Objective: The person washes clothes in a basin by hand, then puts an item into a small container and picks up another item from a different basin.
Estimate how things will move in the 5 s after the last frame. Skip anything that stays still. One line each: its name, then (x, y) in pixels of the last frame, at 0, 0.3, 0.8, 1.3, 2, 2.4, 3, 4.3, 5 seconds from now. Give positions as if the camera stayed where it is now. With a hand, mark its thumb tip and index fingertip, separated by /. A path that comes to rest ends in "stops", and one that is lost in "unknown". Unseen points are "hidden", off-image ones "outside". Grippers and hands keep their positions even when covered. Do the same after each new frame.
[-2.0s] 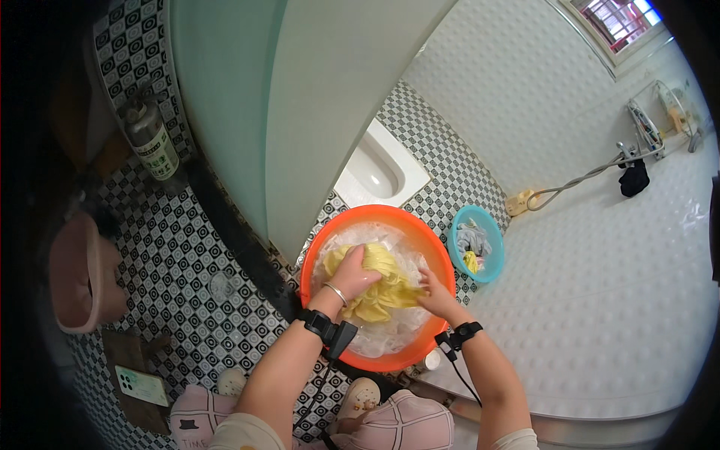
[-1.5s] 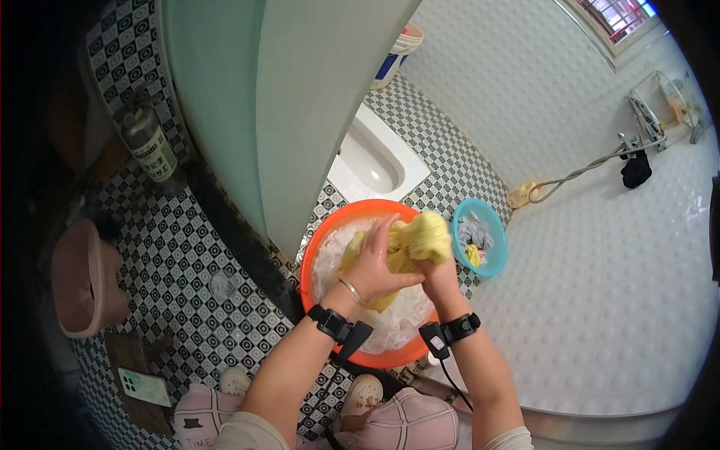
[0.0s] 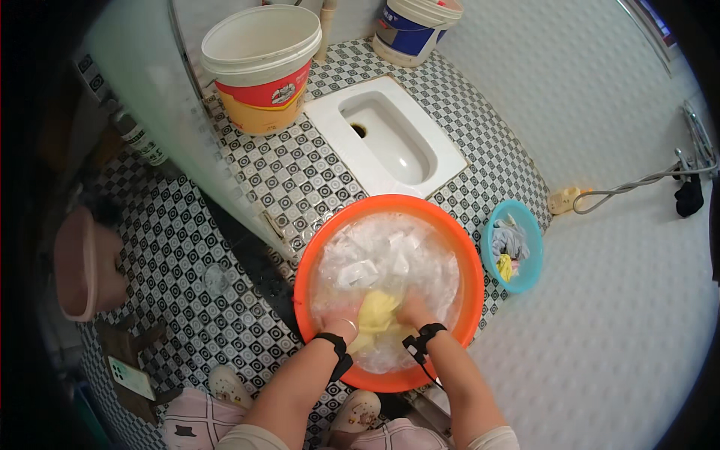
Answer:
yellow garment: (378, 315) (379, 312) (384, 298) (445, 264) (396, 275) (414, 275) (389, 306) (399, 293) (381, 311)
left hand: (349, 314)/(357, 293) (350, 306)/(353, 294) (347, 286)/(352, 260) (428, 299)/(398, 251) (379, 269)/(385, 250) (374, 279)/(380, 261) (385, 286)/(386, 280) (380, 277)/(379, 270) (368, 283)/(378, 290)
right hand: (391, 316)/(407, 286) (400, 320)/(406, 286) (406, 304)/(410, 282) (480, 273)/(486, 226) (413, 298)/(386, 288) (428, 298)/(434, 275) (396, 344)/(383, 337) (413, 306)/(421, 294) (391, 338)/(391, 328)

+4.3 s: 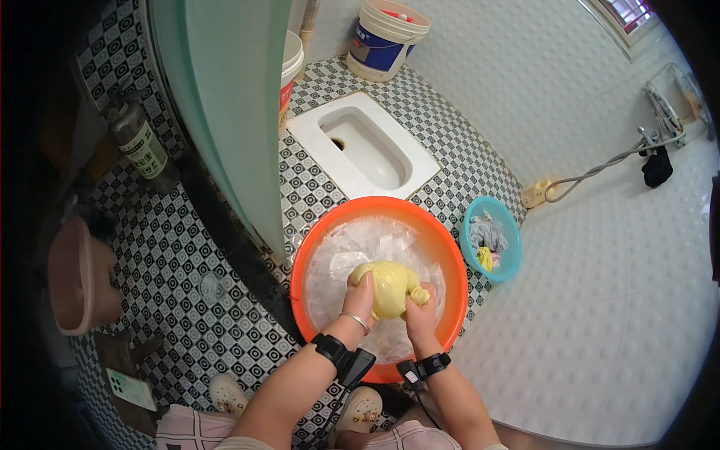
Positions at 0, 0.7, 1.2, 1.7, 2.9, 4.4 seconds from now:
yellow garment: (389, 287) (372, 307) (382, 293) (391, 287) (494, 260) (496, 258)
white garment: (374, 250) (374, 250) (374, 250) (374, 250) (374, 250) (379, 284)
left hand: (370, 272)/(369, 267) (359, 281)/(368, 288) (370, 272)/(366, 265) (376, 275)/(367, 266) (413, 285)/(392, 278) (339, 281)/(328, 277)
right hand: (404, 297)/(410, 285) (386, 328)/(385, 317) (399, 306)/(417, 276) (411, 279)/(410, 272) (509, 268)/(513, 267) (444, 270)/(450, 259)

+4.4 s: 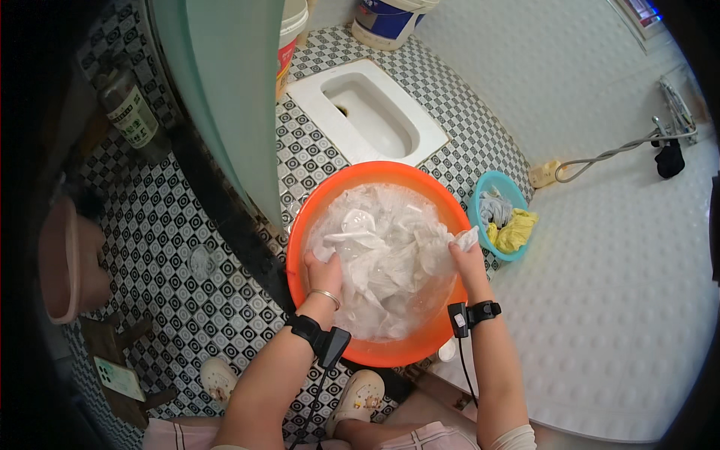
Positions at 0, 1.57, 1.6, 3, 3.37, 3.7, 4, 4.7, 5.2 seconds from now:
white garment: (382, 256) (372, 249) (370, 249) (374, 246) (409, 247) (401, 243) (378, 249) (379, 248) (485, 241)
left hand: (336, 254)/(323, 250) (325, 229)/(313, 231) (324, 228)/(312, 231) (420, 278)/(417, 262) (417, 282)/(402, 265) (368, 257)/(366, 248) (324, 236)/(327, 226) (370, 284)/(341, 248) (419, 178)/(420, 164)
right hand: (450, 243)/(456, 232) (416, 291)/(417, 286) (420, 287)/(419, 283) (439, 267)/(429, 263) (475, 249)/(459, 249) (492, 233)/(482, 223) (431, 255)/(429, 234) (423, 246)/(417, 230) (551, 203)/(551, 186)

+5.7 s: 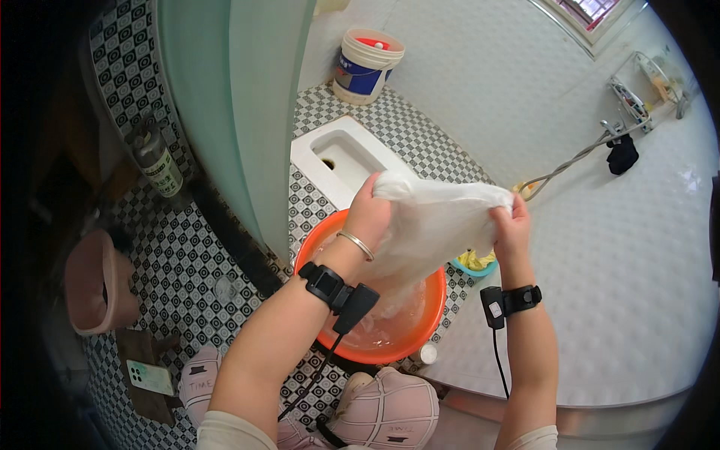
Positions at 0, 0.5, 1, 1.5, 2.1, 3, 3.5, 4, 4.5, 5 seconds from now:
white garment: (425, 231) (359, 281) (365, 276) (359, 279) (366, 280) (371, 279) (365, 274) (360, 272) stops
left hand: (388, 196)/(394, 176) (312, 275)/(309, 258) (351, 300)/(333, 280) (328, 288)/(325, 281) (341, 298)/(340, 294) (339, 290)/(339, 280) (342, 285)/(354, 279) (337, 286)/(353, 279) (356, 292)/(352, 283) (346, 284)/(361, 288)
right hand: (492, 206)/(493, 194) (402, 278)/(406, 263) (399, 303)/(401, 289) (383, 301)/(387, 296) (408, 290)/(411, 275) (429, 355)/(430, 356) (361, 301)/(361, 300) (358, 294)/(356, 276) (369, 299)/(369, 287) (360, 301)/(359, 296)

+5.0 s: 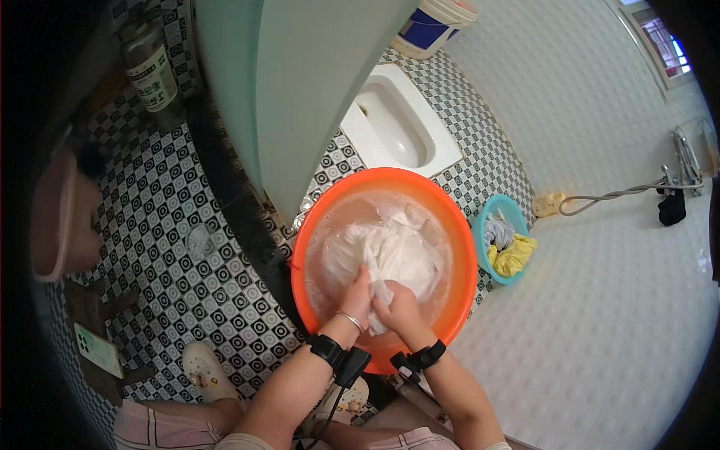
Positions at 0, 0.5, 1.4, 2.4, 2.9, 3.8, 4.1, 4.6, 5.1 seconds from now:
left hand: (363, 264)/(379, 272) (359, 293)/(344, 259) (358, 278)/(366, 281) (366, 281)/(370, 273) (369, 267)/(371, 258) (352, 301)/(333, 278) (358, 273)/(353, 273) (382, 283)/(375, 276) (356, 312)/(348, 297)
right hand: (380, 291)/(379, 284) (365, 316)/(360, 289) (366, 288)/(371, 294) (377, 288)/(376, 278) (401, 280)/(413, 273) (368, 318)/(355, 302) (388, 284)/(388, 269) (408, 283)/(417, 266) (377, 323)/(363, 307)

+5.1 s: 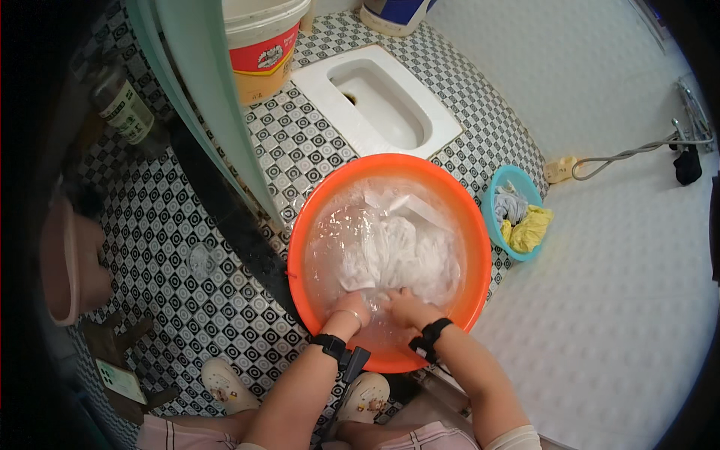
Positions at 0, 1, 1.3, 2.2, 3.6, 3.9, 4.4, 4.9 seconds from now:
white garment: (396, 252) (400, 248) (388, 237) (399, 246) (406, 246) (401, 241) (398, 244) (405, 248)
left hand: (372, 308)/(363, 293) (368, 275)/(372, 258) (360, 273)/(369, 239) (369, 256)/(382, 263) (407, 275)/(402, 259) (385, 252)/(392, 256) (413, 258)/(419, 254) (377, 254)/(388, 257)
right hand: (395, 316)/(380, 301) (441, 269)/(446, 252) (412, 254)/(407, 221) (367, 292)/(377, 293) (448, 251)/(454, 236) (386, 283)/(388, 284) (421, 268)/(431, 251) (380, 287)/(382, 286)

